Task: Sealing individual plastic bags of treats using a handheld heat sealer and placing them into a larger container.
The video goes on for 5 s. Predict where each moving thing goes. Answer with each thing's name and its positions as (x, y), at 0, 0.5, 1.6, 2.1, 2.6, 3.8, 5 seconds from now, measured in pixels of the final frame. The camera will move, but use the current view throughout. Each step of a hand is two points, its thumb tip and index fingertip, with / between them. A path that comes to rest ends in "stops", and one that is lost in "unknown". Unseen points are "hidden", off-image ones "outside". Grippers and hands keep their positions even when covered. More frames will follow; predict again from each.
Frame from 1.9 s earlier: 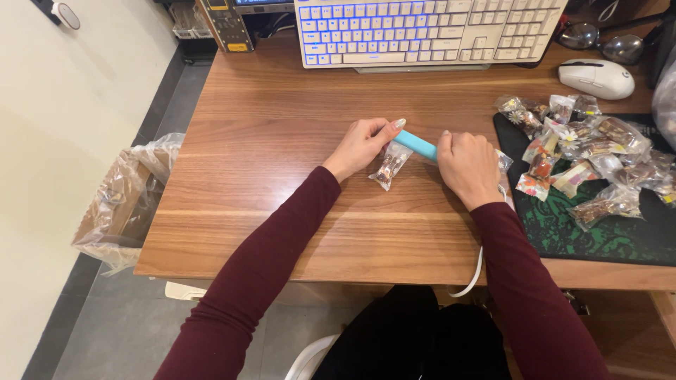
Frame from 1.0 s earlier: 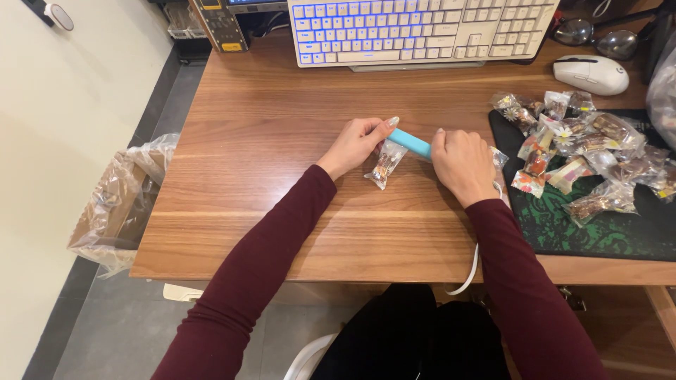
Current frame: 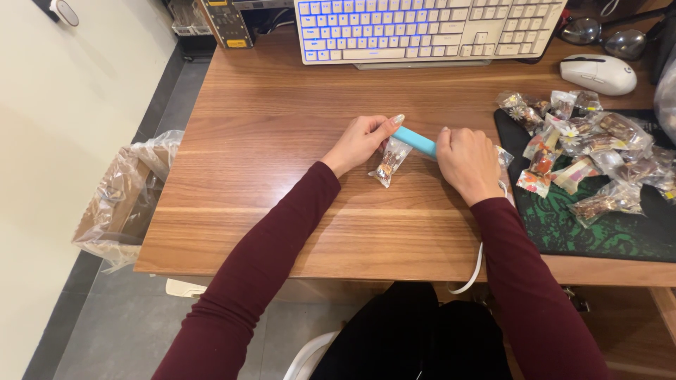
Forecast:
light blue handheld heat sealer: (435, 150) (435, 149) (463, 143) (445, 143) (400, 159) (438, 145) (435, 150)
clear treat bag with white print: (390, 161) (391, 161) (396, 143) hidden hidden hidden hidden
clear treat bag with daisy print: (504, 157) (504, 157) (504, 157) (504, 157) (504, 157) (391, 145) (395, 156)
left hand: (399, 119)/(392, 141) (400, 119)/(392, 142) (392, 154)/(389, 153) (152, 182)/(136, 166) (491, 147)/(506, 129) (395, 160)/(381, 136) (404, 152)/(387, 133)
right hand: (446, 130)/(448, 155) (447, 129)/(450, 154) (474, 126)/(457, 149) (458, 126)/(446, 166) (432, 155)/(442, 162) (456, 125)/(449, 165) (456, 131)/(456, 159)

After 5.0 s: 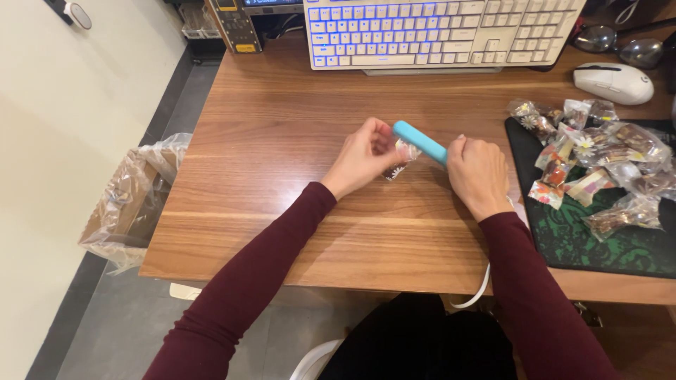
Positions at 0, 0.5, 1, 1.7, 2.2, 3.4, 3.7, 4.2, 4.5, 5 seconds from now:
light blue handheld heat sealer: (440, 154) (448, 153) (444, 156) (449, 157) (440, 153) (439, 158) (439, 158) (440, 158) (448, 147) (451, 145)
clear treat bag with daisy print: (400, 159) (405, 160) (402, 165) (403, 164) (395, 157) (394, 156) (394, 156) (394, 155) (408, 137) (411, 135)
left hand: (410, 156)/(392, 136) (409, 122)/(407, 137) (409, 126)/(404, 147) (415, 128)/(407, 151) (403, 123)/(400, 142) (410, 120)/(407, 136) (410, 120)/(406, 137) (411, 120)/(406, 137) (416, 141)/(412, 142) (410, 139)/(412, 140)
right hand: (462, 136)/(462, 163) (461, 135)/(463, 159) (459, 137)/(464, 164) (463, 138)/(467, 165) (439, 159)/(444, 167) (437, 163)/(438, 170) (436, 163)/(438, 170) (436, 161)/(438, 170) (445, 150)/(446, 161) (449, 149)/(450, 161)

